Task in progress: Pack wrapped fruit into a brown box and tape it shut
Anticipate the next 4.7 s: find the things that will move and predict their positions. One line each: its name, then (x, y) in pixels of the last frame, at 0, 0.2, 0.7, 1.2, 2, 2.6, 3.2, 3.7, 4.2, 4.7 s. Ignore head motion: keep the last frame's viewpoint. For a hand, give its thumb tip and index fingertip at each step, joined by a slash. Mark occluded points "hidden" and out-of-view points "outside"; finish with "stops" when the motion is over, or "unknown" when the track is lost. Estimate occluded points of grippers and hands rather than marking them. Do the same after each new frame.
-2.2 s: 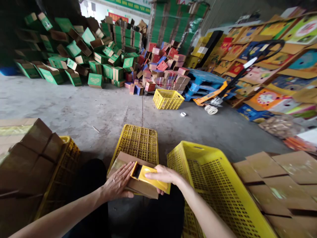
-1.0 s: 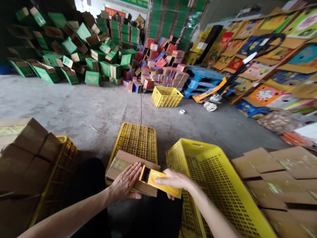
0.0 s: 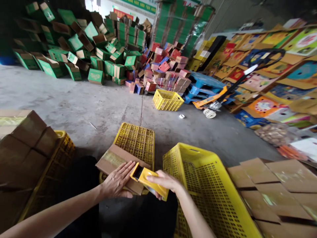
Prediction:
brown cardboard box: (123, 170) (123, 168) (124, 168) (124, 168) (123, 157) (125, 158) (125, 157) (127, 161) hidden hidden
yellow tape dispenser: (150, 181) (150, 182) (152, 183) (159, 188) (149, 186) (154, 200) (158, 206) (153, 195) (158, 198) (167, 187)
left hand: (132, 199)/(137, 167) (132, 196)/(137, 166) (135, 198)/(139, 166) (135, 198)/(139, 166) (131, 188)/(140, 163) (132, 194)/(141, 164) (135, 202)/(144, 172) (125, 148)/(123, 140) unknown
right hand: (146, 176)/(151, 184) (148, 178)/(151, 184) (149, 179)/(154, 187) (155, 183)/(160, 189) (148, 182)/(150, 191) (154, 192)/(154, 201) (159, 198)/(158, 205) (150, 187)/(153, 195) (156, 190)/(158, 195) (165, 182)/(171, 186)

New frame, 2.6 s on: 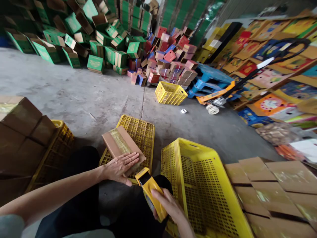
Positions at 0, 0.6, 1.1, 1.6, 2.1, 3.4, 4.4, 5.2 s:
brown cardboard box: (124, 151) (125, 151) (126, 154) hidden hidden (129, 169) stops
yellow tape dispenser: (152, 194) (155, 200) (151, 189) (156, 193) (166, 184) (157, 177) (156, 175) (160, 179)
left hand: (130, 187)/(140, 159) (133, 194)/(143, 166) (124, 142)/(123, 133) unknown
right hand: (152, 187)/(152, 195) (156, 192)/(156, 198) (149, 181)/(151, 189) (154, 186)/(156, 190) (164, 180)/(170, 183) (154, 177)/(162, 180) (156, 178)/(162, 183) (159, 182)/(164, 183)

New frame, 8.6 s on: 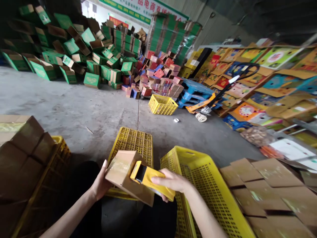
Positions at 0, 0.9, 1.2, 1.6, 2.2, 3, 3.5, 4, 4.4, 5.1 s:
brown cardboard box: (128, 177) (124, 173) stops
yellow tape dispenser: (152, 180) (122, 165) (125, 165) (126, 165) (131, 168) (135, 171) (135, 172) (140, 173) (141, 175) (146, 177)
left hand: (107, 160)/(124, 165) (107, 175)/(107, 154) (110, 176)/(109, 154) (111, 180)/(113, 157) (113, 185)/(115, 158) (116, 190)/(119, 160) (118, 192)/(121, 161) (122, 194)/(125, 163) (123, 194)/(126, 163) (119, 192)/(129, 170)
right hand: (152, 178)/(155, 183) (117, 162)/(123, 166) (120, 162)/(126, 169) (122, 162)/(127, 171) (128, 165)/(132, 173) (131, 168)/(137, 175) (133, 169)/(138, 177) (136, 170)/(141, 178) (138, 172)/(143, 179) (142, 173)/(147, 181)

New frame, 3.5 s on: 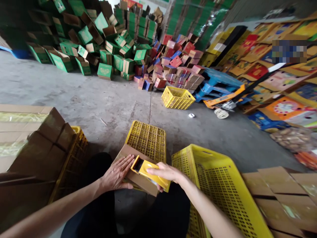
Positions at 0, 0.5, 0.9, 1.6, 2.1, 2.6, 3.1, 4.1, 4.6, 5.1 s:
yellow tape dispenser: (151, 173) (156, 174) (157, 177) (162, 180) (166, 183) (167, 183) (175, 190) (181, 195) (185, 199) (185, 200)
left hand: (133, 190)/(136, 159) (137, 192)/(140, 161) (137, 193)/(141, 162) (133, 190)/(144, 169) (132, 189)/(143, 169) (136, 193)/(147, 172) (136, 194)/(147, 175) (145, 204)/(157, 182) (149, 203)/(159, 183) (151, 210)/(165, 186)
right hand: (148, 170)/(153, 178) (152, 171)/(157, 179) (154, 174)/(158, 181) (158, 176)/(163, 184) (163, 181)/(167, 187) (164, 182)/(168, 189) (172, 187)/(176, 193) (179, 195)/(182, 198) (184, 199)/(184, 201) (185, 201)/(186, 202)

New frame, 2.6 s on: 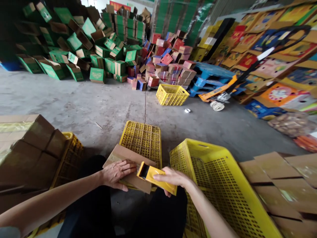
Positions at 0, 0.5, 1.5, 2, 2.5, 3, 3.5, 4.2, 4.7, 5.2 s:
yellow tape dispenser: (157, 178) (165, 184) (173, 189) (177, 192) (178, 193) (186, 199) (191, 203) (191, 202) (172, 192) (167, 192)
left hand: (128, 191)/(139, 169) (129, 192)/(139, 172) (138, 201)/(149, 178) (142, 200)/(151, 179) (144, 206)/(157, 182) (144, 205)/(156, 181) (143, 208)/(157, 185) (143, 205)/(156, 186) stops
right hand: (153, 177)/(159, 183) (161, 181)/(167, 187) (169, 188)/(174, 191) (175, 191)/(177, 194) (176, 194)/(179, 194) (186, 201)/(186, 203) (189, 203)/(191, 208) (184, 202)/(192, 212) (163, 190)/(169, 199) (154, 188)/(158, 191)

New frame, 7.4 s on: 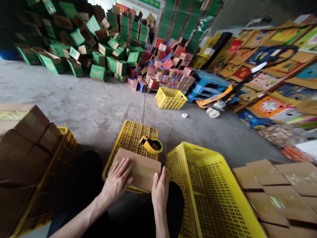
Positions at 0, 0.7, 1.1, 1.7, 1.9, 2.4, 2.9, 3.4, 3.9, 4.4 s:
left hand: (130, 176)/(133, 163) (124, 171)/(126, 158) (120, 171)/(125, 160) (125, 175)/(127, 161) (134, 181)/(136, 169) (114, 178)/(117, 165) (111, 177)/(117, 168) (122, 182)/(126, 172) (121, 176)/(125, 166) (119, 177)/(123, 168)
right hand: (156, 173)/(160, 167) (135, 173)/(138, 164) (126, 172)/(126, 162) (148, 180)/(154, 169) (137, 182)/(140, 169) (140, 182)/(144, 170) (116, 174)/(114, 162) (134, 181)/(133, 171) (127, 180)/(127, 171) (145, 183)/(145, 173)

